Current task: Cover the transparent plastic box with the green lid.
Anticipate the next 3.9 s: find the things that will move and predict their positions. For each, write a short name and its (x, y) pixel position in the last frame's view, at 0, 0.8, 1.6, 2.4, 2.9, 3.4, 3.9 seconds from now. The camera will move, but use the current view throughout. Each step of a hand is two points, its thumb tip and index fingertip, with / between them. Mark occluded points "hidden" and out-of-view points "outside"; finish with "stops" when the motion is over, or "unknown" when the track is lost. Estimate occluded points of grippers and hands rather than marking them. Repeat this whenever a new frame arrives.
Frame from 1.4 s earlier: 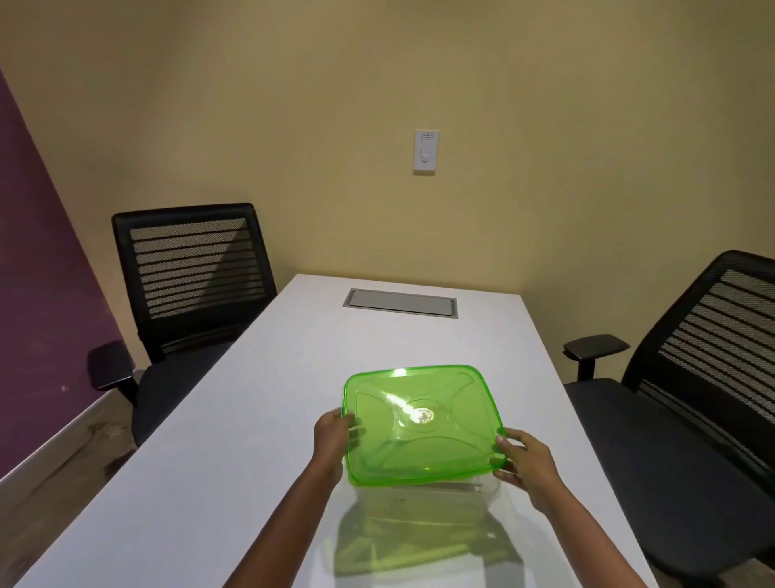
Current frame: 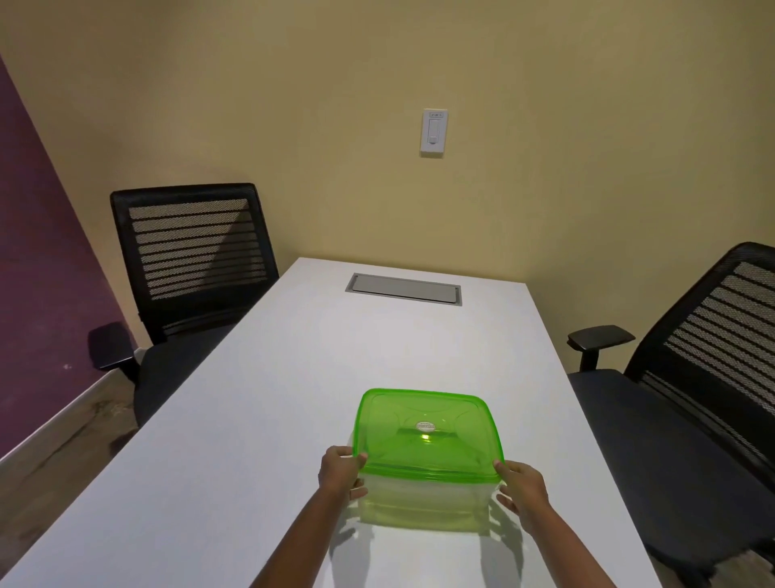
left hand: (366, 459)/(354, 456) (361, 472)/(360, 466) (370, 402)/(369, 407) (371, 404)/(367, 403) (370, 396)/(364, 406) (405, 424)/(391, 396) (414, 438)/(395, 398)
right hand: (494, 465)/(492, 470) (493, 480)/(491, 485) (479, 400)/(478, 421) (478, 403)/(479, 405) (480, 399)/(480, 417) (441, 421)/(455, 399) (433, 453)/(447, 427)

